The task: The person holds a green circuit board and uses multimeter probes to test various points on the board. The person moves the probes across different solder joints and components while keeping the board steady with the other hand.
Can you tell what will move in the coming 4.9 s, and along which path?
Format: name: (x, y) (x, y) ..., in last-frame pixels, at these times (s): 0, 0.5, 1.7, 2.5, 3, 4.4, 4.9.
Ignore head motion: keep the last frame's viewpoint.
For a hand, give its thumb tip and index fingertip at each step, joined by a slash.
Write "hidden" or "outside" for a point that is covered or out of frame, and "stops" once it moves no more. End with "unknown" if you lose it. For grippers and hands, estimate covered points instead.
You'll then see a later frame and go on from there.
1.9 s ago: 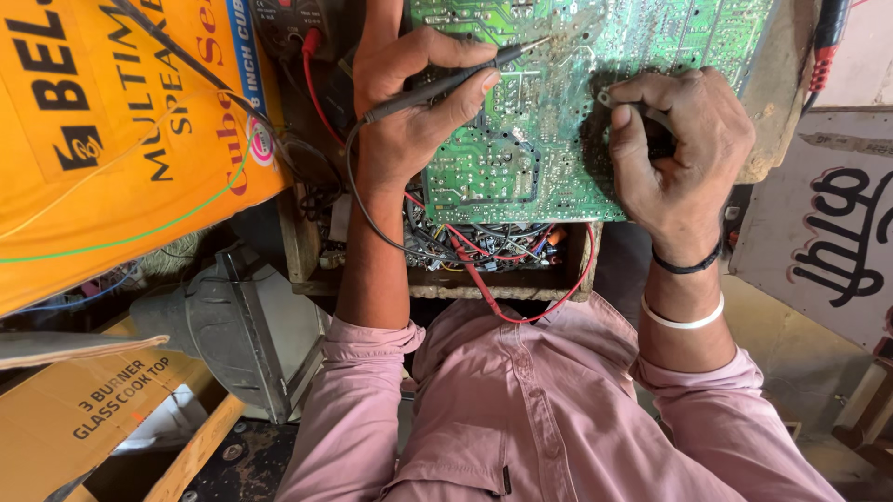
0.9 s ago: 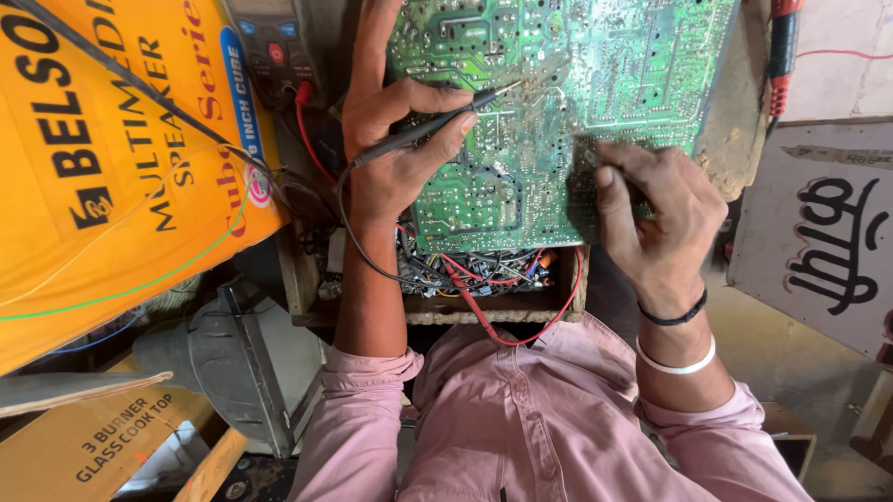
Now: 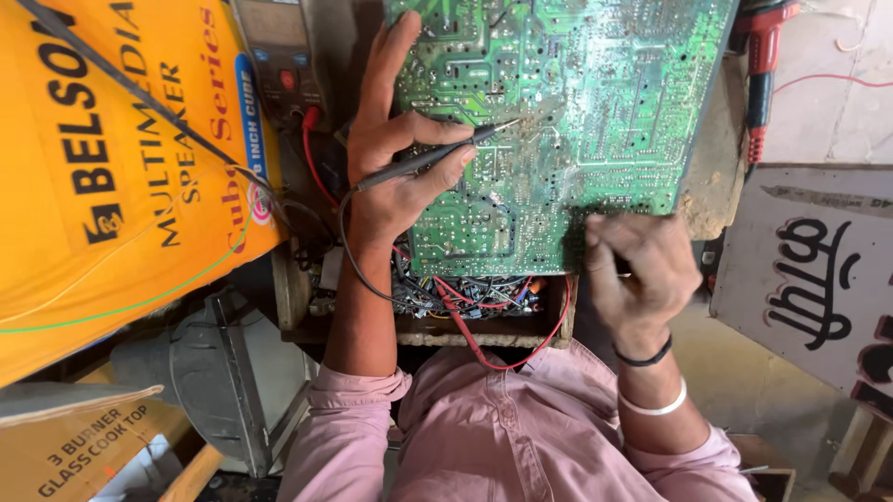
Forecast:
right hand: (599, 221)/(601, 220) (566, 219)/(566, 207) (561, 210)/(557, 197) (546, 221)/(545, 203) (550, 218)/(551, 199) (595, 213)/(597, 205) (586, 215)/(582, 204)

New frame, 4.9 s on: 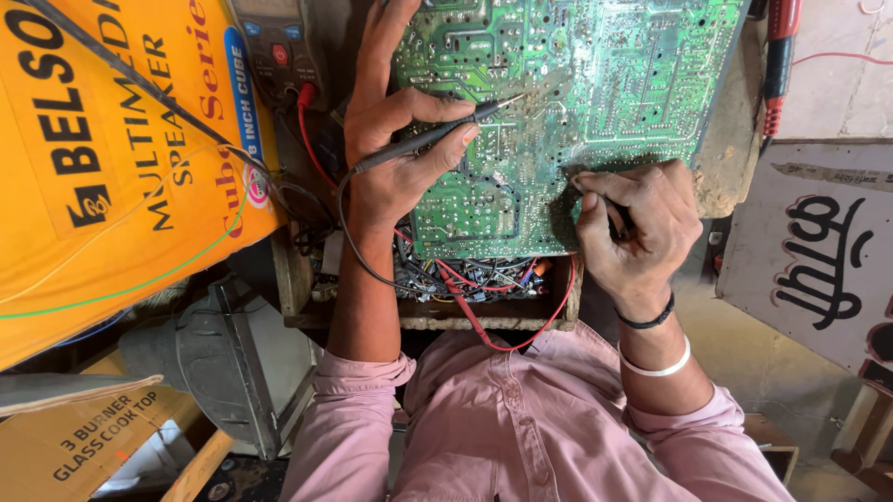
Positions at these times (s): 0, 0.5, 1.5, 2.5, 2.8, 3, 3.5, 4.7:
right hand: (595, 194)/(590, 182) (609, 169)/(611, 162) (601, 170)/(601, 166) outside/(634, 487) outside/(619, 486) outside/(621, 479) outside/(620, 499) (694, 38)/(692, 40)

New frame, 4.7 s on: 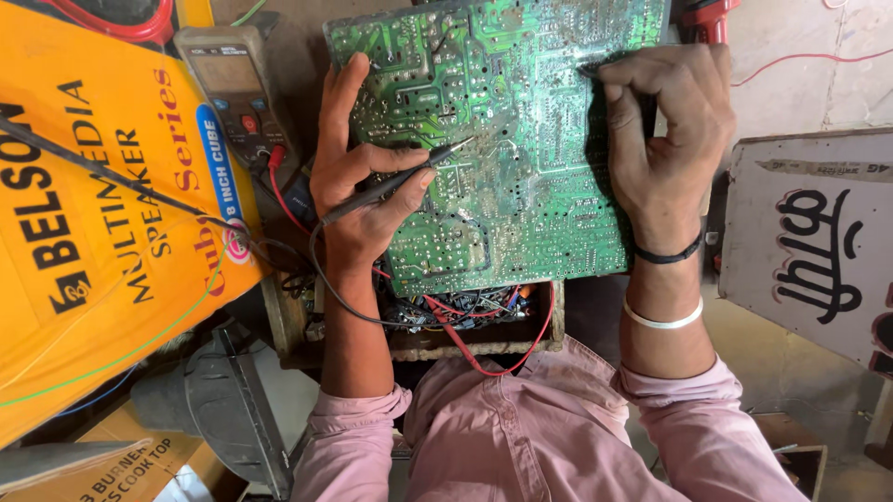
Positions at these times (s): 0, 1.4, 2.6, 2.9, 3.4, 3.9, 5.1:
right hand: (622, 82)/(617, 86) (602, 132)/(586, 119) stops

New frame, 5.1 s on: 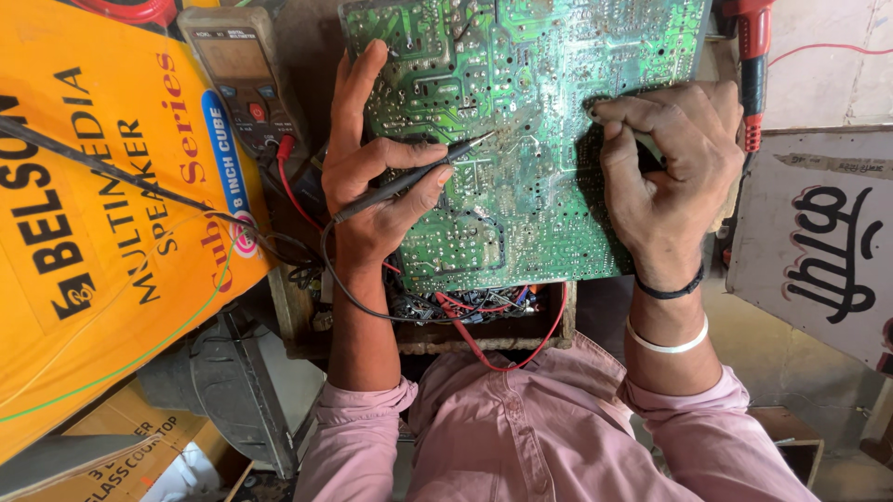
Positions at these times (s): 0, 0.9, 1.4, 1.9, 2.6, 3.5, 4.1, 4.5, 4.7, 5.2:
right hand: (628, 128)/(607, 121) (628, 133)/(606, 124) (628, 126)/(609, 121) (624, 124)/(608, 123) (622, 126)/(605, 123) (623, 127)/(605, 123) (629, 126)/(622, 123) (622, 219)/(617, 217) (591, 266)/(576, 259) (494, 386)/(475, 384)

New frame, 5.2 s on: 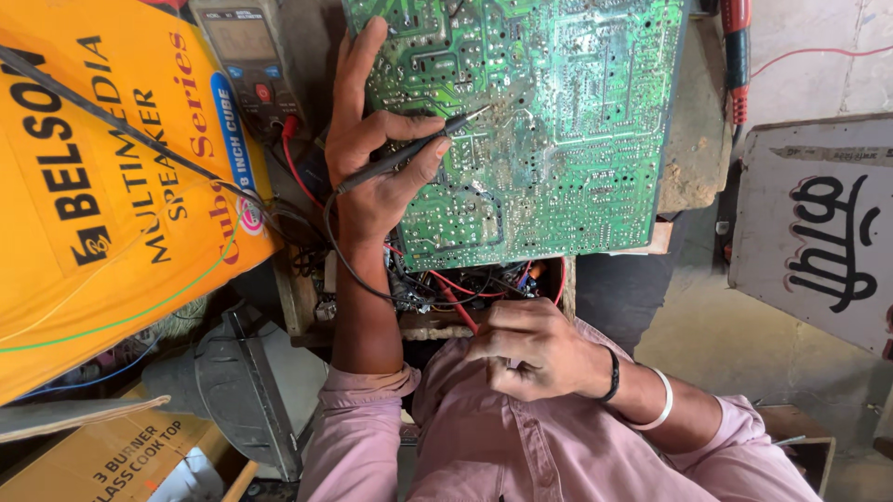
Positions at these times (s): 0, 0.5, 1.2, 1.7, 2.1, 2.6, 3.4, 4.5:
small red tool: hidden hidden hidden hidden hidden hidden (714, 171) (691, 157)
right hand: (498, 356)/(479, 354) (518, 360)/(504, 364) (525, 344)/(507, 347) (538, 264)/(533, 256) (524, 288)/(515, 272) (593, 262)/(564, 252) (698, 176)/(700, 175) (675, 175)/(697, 148)

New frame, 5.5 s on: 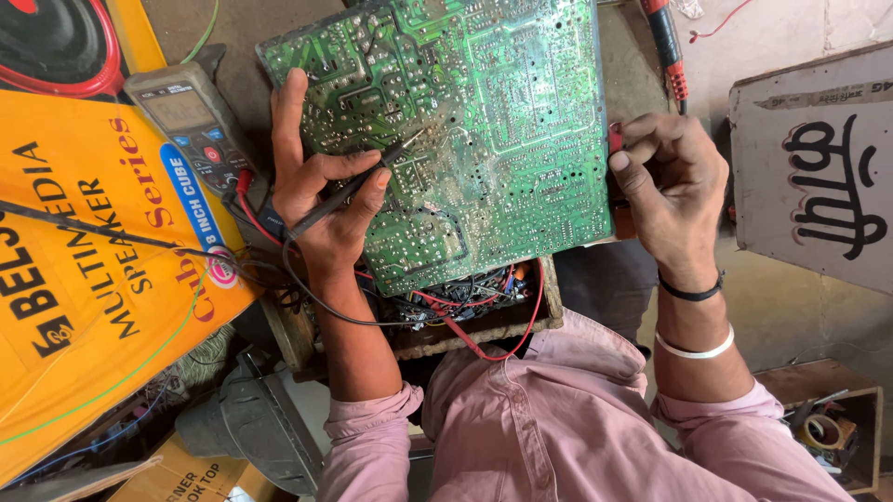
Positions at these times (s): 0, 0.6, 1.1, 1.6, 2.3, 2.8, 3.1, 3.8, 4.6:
small red tool: (615, 139) (612, 137) (610, 133) (614, 131) (627, 120) (615, 103) (609, 107) (607, 109) (552, 274)
right hand: (615, 153)/(629, 133) (612, 153)/(621, 119) (608, 150)/(620, 122) (610, 148)/(625, 116) (629, 131)/(631, 113) (631, 105)/(623, 94) (630, 108)/(619, 99) (625, 111)/(617, 102) (573, 276)/(565, 275)

